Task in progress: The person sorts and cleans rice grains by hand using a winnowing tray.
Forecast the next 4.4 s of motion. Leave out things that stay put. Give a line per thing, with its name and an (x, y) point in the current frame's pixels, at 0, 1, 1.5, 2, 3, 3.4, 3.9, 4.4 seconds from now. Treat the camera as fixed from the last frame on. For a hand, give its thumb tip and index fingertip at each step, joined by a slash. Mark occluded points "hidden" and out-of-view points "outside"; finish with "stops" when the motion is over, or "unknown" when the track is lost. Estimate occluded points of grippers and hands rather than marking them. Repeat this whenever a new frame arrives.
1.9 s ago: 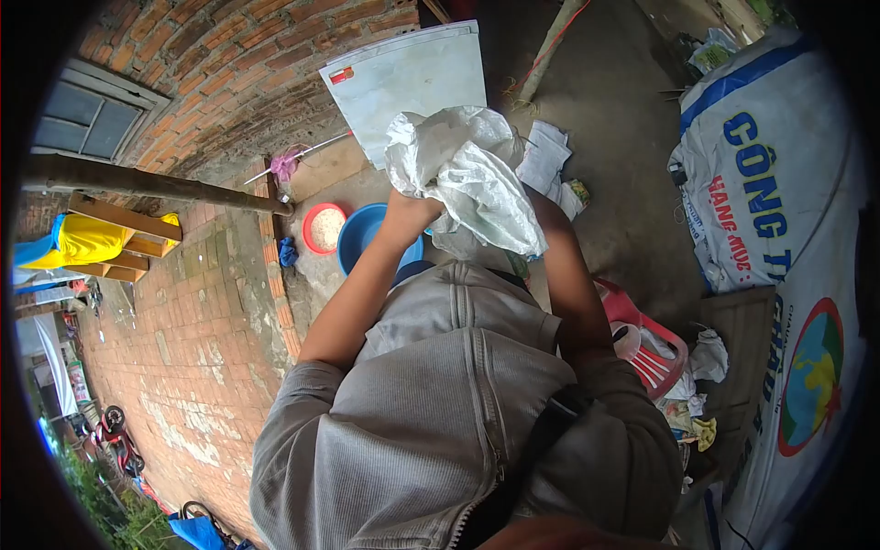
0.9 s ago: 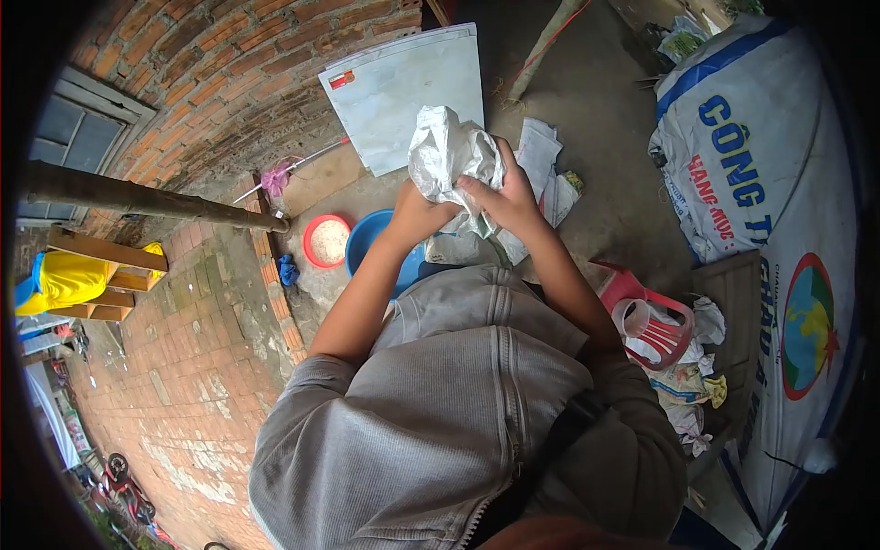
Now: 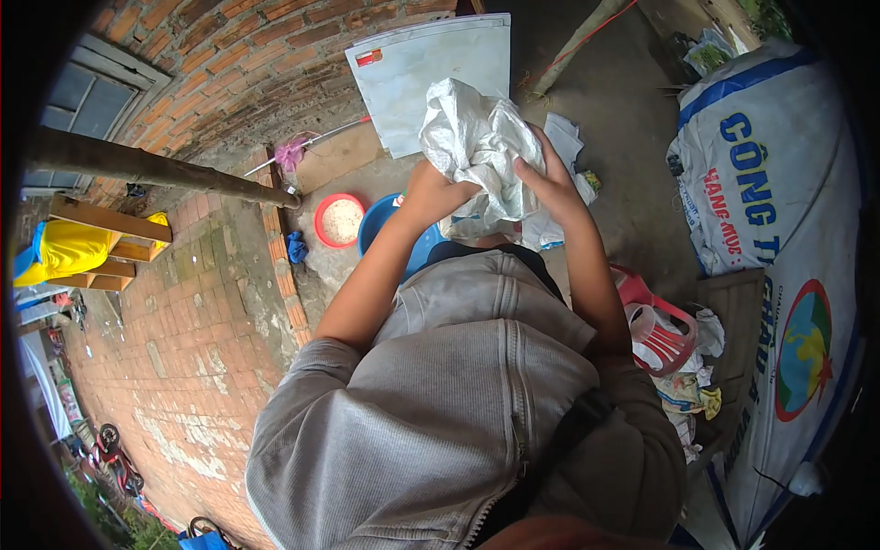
white woven sack with green print: (478, 172) (410, 139) (348, 145) (316, 113) (310, 119) stops
left hand: (480, 186)/(474, 153) (426, 100)/(410, 85) (349, 91)/(330, 86) (267, 48)/(250, 59) (408, 143)/(389, 125) unknown
right hand: (514, 158)/(516, 124) (466, 99)/(453, 103) (411, 83)/(402, 90) (450, 57)/(443, 60) (473, 108)/(467, 102) (423, 183)/(403, 158) (489, 246)/(468, 211) (567, 275)/(550, 243)

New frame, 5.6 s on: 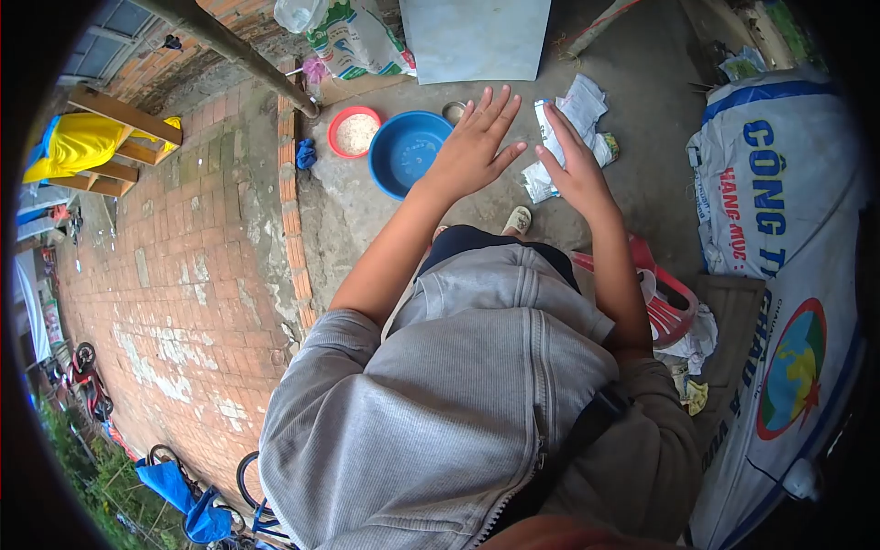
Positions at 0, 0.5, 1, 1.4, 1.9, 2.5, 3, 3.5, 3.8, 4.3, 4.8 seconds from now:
right hand: (542, 149)/(548, 107) (534, 121)/(539, 77) unknown

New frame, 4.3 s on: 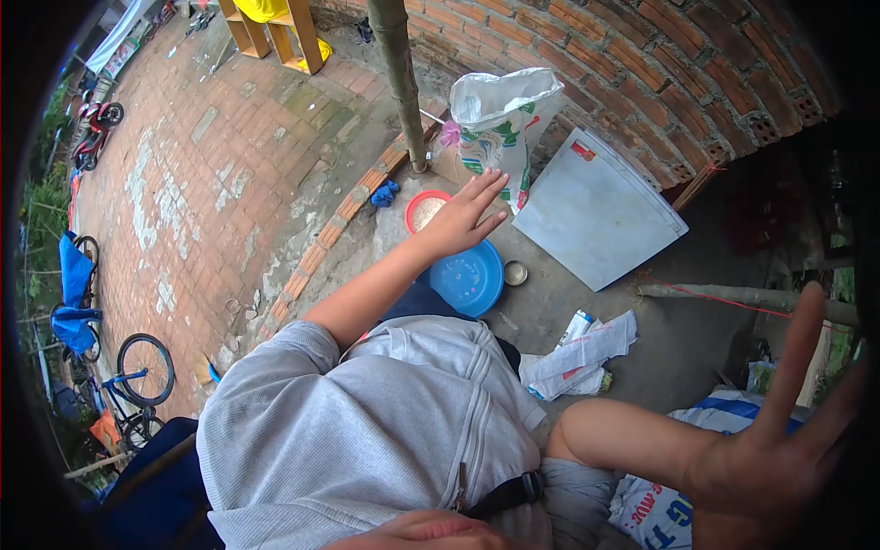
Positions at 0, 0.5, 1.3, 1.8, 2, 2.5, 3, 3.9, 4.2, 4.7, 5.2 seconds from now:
left hand: (506, 214)/(510, 175) (489, 198)/(501, 162) (495, 312)/(505, 271) (474, 260)/(488, 218) (447, 187)/(459, 147) (466, 193)/(485, 159) (478, 228)/(496, 191) (481, 276)/(504, 242) (478, 271)/(498, 238) (437, 220)/(449, 194) (414, 193)/(419, 164)
right hand: (790, 393)/(847, 327) (757, 421)/(843, 326) unknown

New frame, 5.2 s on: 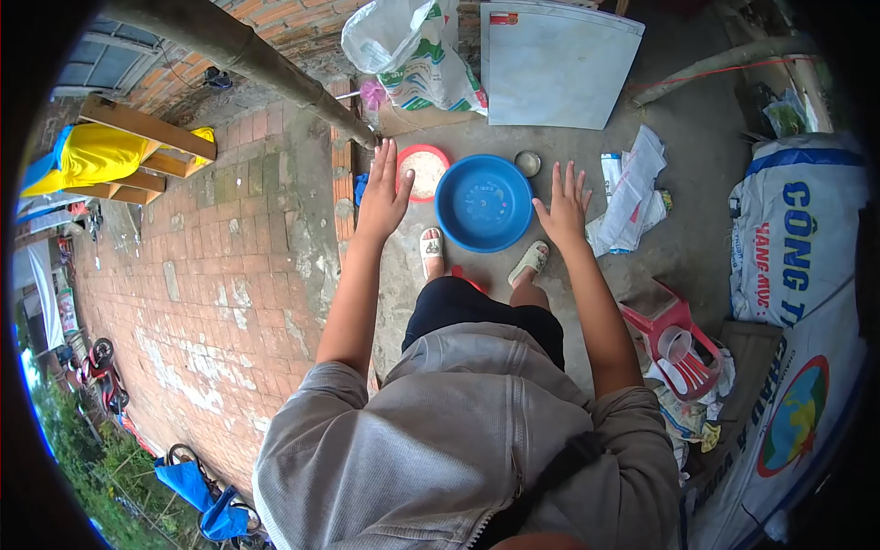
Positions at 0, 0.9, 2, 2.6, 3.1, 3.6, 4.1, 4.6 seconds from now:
left hand: (412, 172)/(390, 142) (456, 188)/(435, 164) (475, 207)/(469, 194) (493, 185)/(491, 170) unknown
right hand: (537, 201)/(559, 164) (578, 215)/(597, 199) (558, 211)/(571, 205) (542, 192)/(551, 181) (522, 160)/(528, 147) (527, 169)/(537, 157) (508, 161)/(510, 148) (514, 174)/(518, 166)

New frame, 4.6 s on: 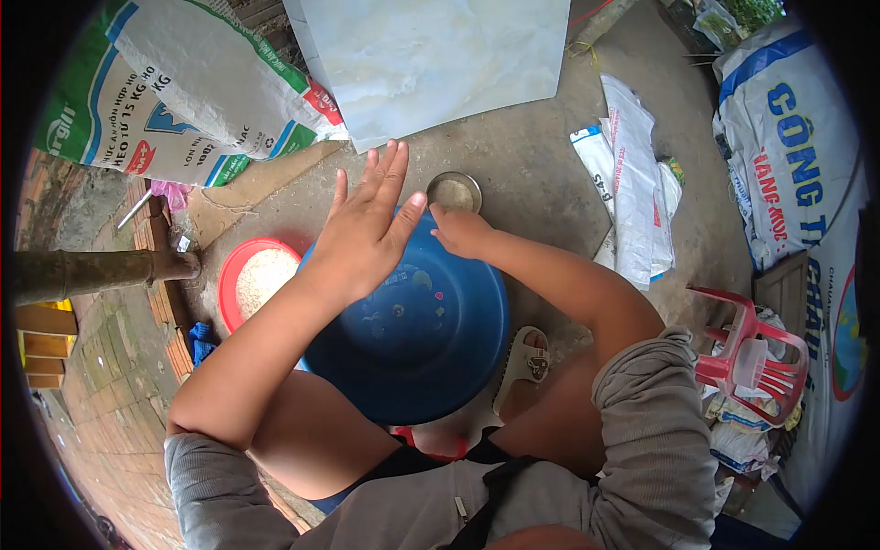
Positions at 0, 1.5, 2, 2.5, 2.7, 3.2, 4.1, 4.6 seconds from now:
blue plastic basin: (401, 316) (401, 316) (401, 316) (401, 316) (396, 317) (398, 311) (399, 298) (407, 305)
left hand: (421, 204)/(407, 147) (343, 459)/(299, 411) (415, 327)/(453, 292) (373, 311)/(365, 282) (370, 320)/(357, 292) (390, 303)/(366, 277) unknown
right hand: (434, 233)/(437, 212) (470, 275)/(463, 237) (465, 266)/(463, 227) (459, 249)/(463, 219) (444, 244)/(447, 221) (437, 200)/(441, 207) (475, 219)/(481, 209) (480, 195)/(478, 205)

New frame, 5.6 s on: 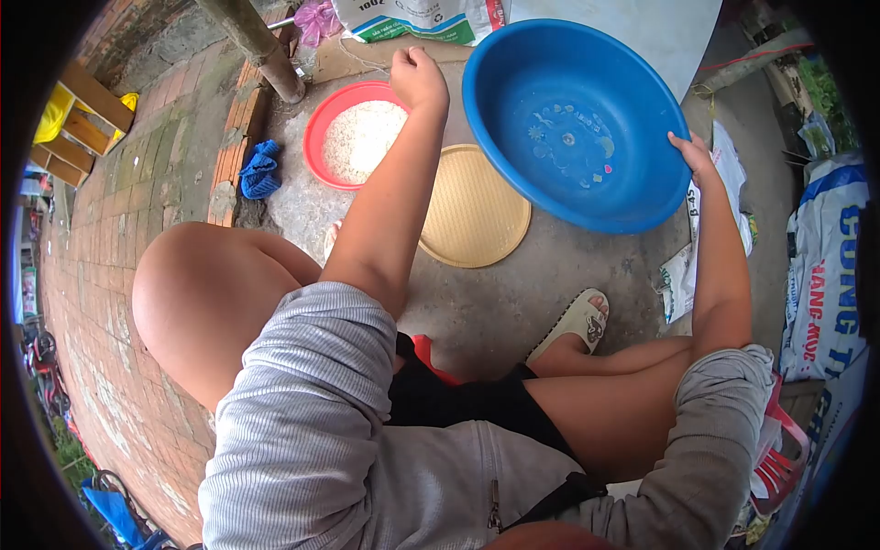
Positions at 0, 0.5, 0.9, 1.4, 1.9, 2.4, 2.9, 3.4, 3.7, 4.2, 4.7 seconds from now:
blue plastic basin: (575, 129) (579, 74) (527, 99) (506, 108) (518, 109) stops
round woven winnowing tray: (470, 206) (470, 206) (472, 213) (515, 282) stops
red plastic bowl of rice: (360, 136) (360, 136) (360, 136) (360, 136) (360, 136) (360, 136) (360, 136) (380, 151) stops
left hand: (418, 46)/(424, 50) (454, 182)/(448, 147) (449, 177)/(437, 143) (469, 249)/(467, 250) (442, 44)/(459, 52) (351, 143)/(362, 143) (370, 146)/(379, 148) (353, 136)/(362, 137) (371, 140)/(376, 137) (360, 143)/(374, 137) (345, 134)/(358, 125)
right hand: (668, 130)/(667, 130) (658, 114)/(661, 122) (613, 116)/(615, 122) (583, 138)/(590, 137) (578, 156)/(582, 132) (508, 150)/(516, 157) (419, 160)/(411, 150) (403, 142)/(415, 130) (414, 127)/(419, 123) (394, 130)/(385, 135) (388, 118)/(375, 123)

